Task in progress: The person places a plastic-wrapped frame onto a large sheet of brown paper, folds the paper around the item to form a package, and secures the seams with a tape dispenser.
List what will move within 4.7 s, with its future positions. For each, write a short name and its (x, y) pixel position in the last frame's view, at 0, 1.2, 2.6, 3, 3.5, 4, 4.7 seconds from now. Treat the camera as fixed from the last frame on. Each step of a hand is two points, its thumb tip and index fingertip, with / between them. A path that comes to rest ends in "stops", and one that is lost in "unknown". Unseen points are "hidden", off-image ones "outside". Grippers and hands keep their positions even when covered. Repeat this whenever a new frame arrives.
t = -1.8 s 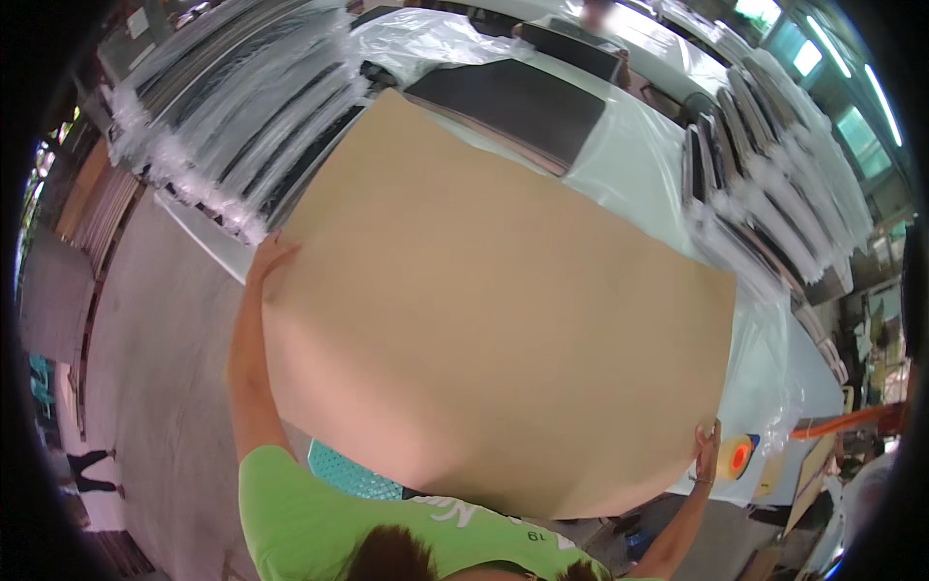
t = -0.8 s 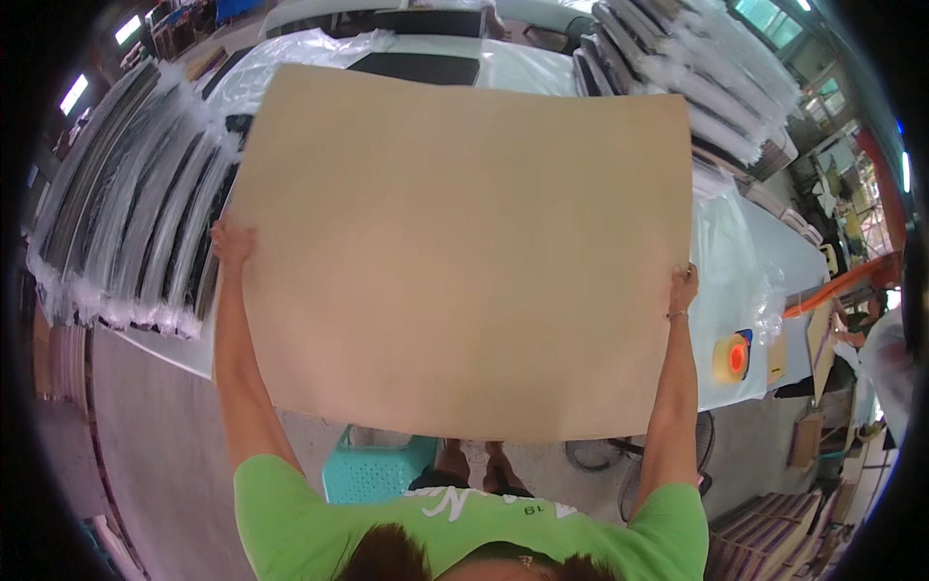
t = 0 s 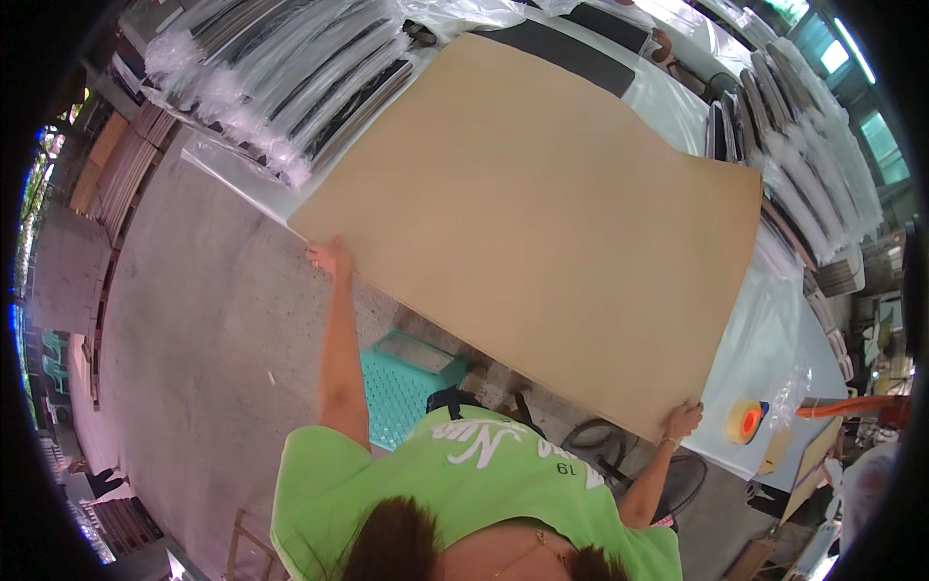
large brown paper sheet: (537, 225) (565, 232) (534, 243) (541, 249) (557, 259) (560, 257) (575, 256)
left hand: (336, 235)/(309, 241) (321, 225)/(311, 224) (362, 271)/(348, 269) (375, 281)/(354, 278) (373, 275)/(357, 268) (380, 276)/(363, 271) (481, 354)/(476, 343)
right hand: (690, 400)/(701, 404) (677, 403)/(692, 397) (674, 405)/(692, 402) (675, 410)/(692, 409) (674, 415)/(691, 412) (678, 412)/(694, 409) (662, 442)/(672, 433)

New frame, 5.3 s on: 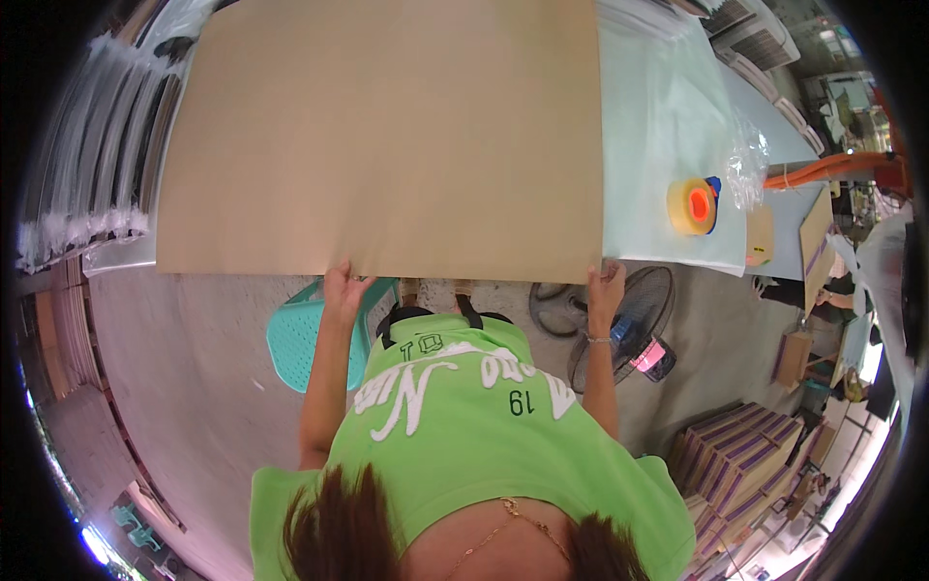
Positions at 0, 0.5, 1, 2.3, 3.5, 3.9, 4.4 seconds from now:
left hand: (344, 256)/(350, 244) (344, 254)/(354, 244) (345, 247)/(357, 238) (356, 262)/(358, 246) (337, 251)/(343, 243) (313, 246)/(316, 236) (308, 248)/(316, 235)
right hand: (594, 267)/(598, 267) (603, 269)/(605, 266) (585, 260)/(602, 260) (578, 245)/(592, 245) (563, 252)/(567, 244) (576, 253)/(580, 245) (588, 252)/(585, 241)

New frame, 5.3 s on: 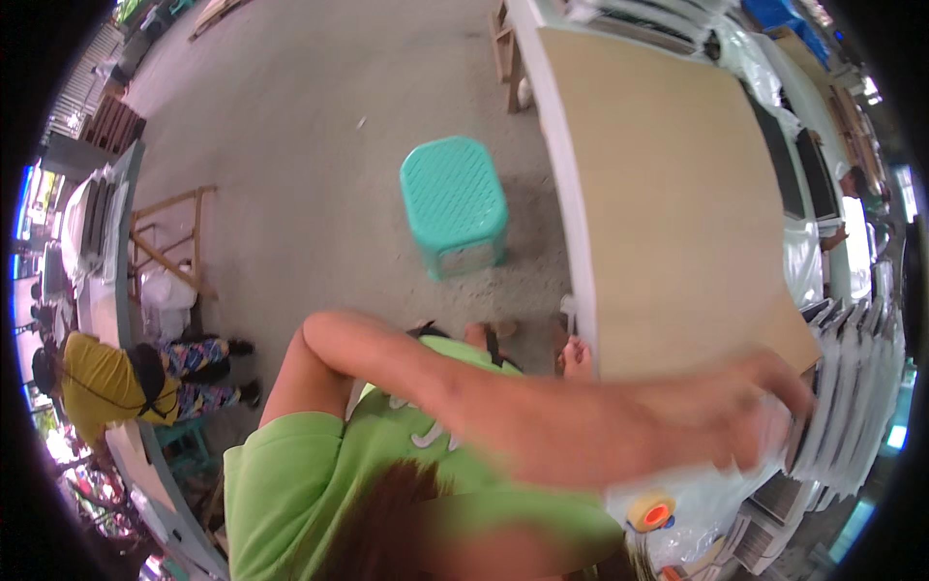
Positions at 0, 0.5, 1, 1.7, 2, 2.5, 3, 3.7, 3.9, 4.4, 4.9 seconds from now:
left hand: (751, 436)/(760, 411) (368, 391)/(413, 363) (357, 240)/(365, 240) (439, 17)/(443, 21) outside outside outside outside outside outside outside
right hand: (568, 342)/(569, 337) (508, 392)/(511, 388) (487, 313)/(486, 314) (553, 29)/(550, 30) outside outside/(762, 11) outside outside outside outside outside

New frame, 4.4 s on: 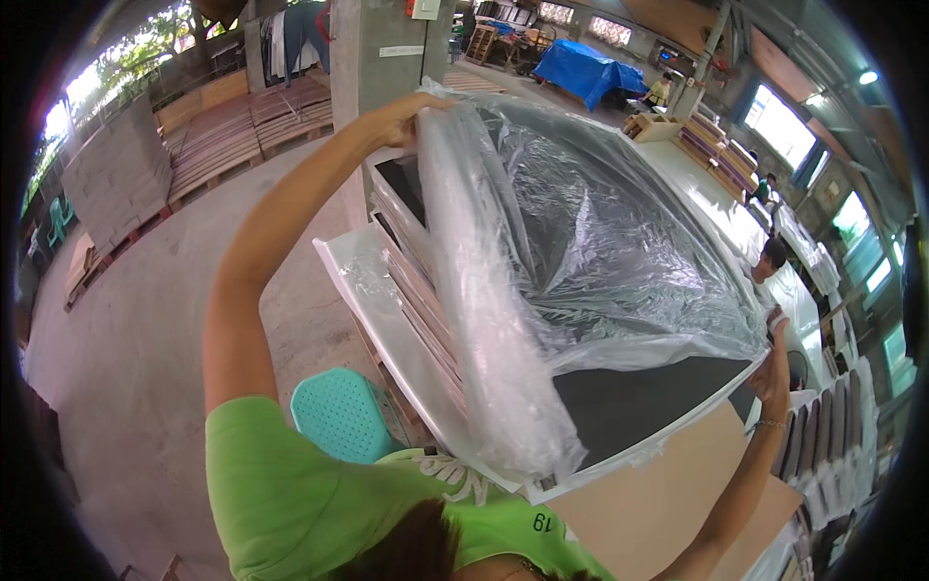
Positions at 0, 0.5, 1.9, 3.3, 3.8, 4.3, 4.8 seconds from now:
plastic-wrapped black frame: (595, 269) (592, 269) (639, 519) (755, 566) (760, 565) (767, 559) (767, 558)
left hand: (455, 100)/(456, 109) (472, 116)/(461, 139) (699, 535)/(671, 431) (814, 493)/(812, 452) (816, 462)/(815, 438) (820, 456)/(823, 431) (811, 475)/(824, 443)
right hand: (786, 315)/(749, 314) (736, 282)/(734, 279) (743, 532)/(729, 530) unknown

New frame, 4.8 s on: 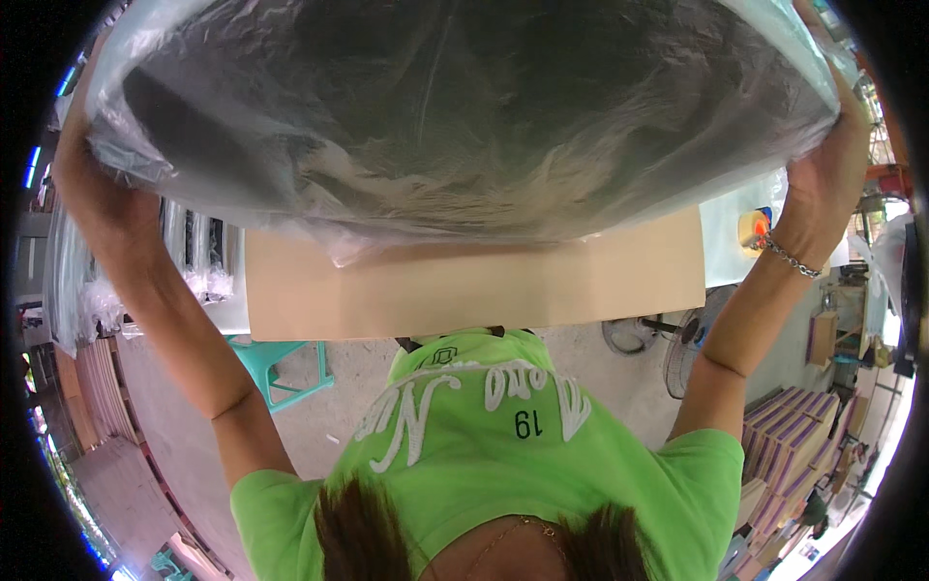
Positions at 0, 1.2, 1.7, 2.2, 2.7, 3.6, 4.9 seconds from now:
plastic-wrapped black frame: (464, 102) (448, 116) (452, 133) (417, 143) (492, 119) (476, 117) (448, 128)
right hand: (820, 57)/(800, 24) (463, 269)/(460, 258) (452, 274)/(455, 281) (387, 279)/(384, 262) (387, 276)/(373, 265) (805, 101)/(840, 76) (605, 196)/(618, 172)

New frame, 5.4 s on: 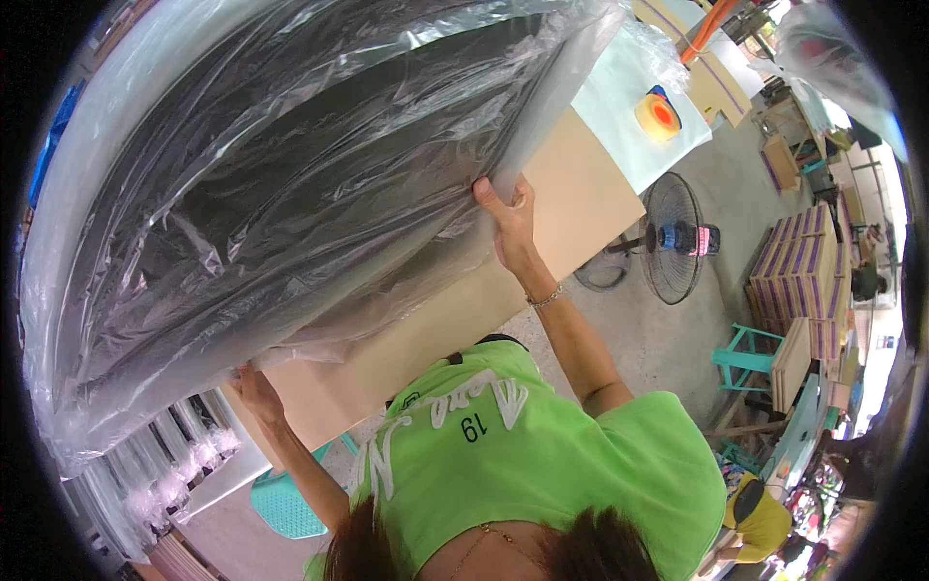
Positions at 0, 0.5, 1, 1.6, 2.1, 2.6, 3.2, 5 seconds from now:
plastic-wrapped black frame: (312, 189) (291, 181) (284, 135) (370, 201) (366, 202) (371, 212) (374, 210) (363, 203)
left hand: (239, 359)/(216, 340) (264, 339)/(257, 329) (247, 329)/(245, 325) (306, 273)/(304, 271) (302, 260)/(302, 261) (303, 249)/(304, 253) (303, 253)/(290, 256) (282, 355)/(262, 352)
right hand: (478, 182)/(478, 155) (454, 211)/(464, 162) (437, 185)/(457, 141) (444, 175)/(455, 166) (438, 166)/(449, 155) (438, 160)/(446, 155) (450, 157)/(459, 154) (476, 139)/(473, 135)

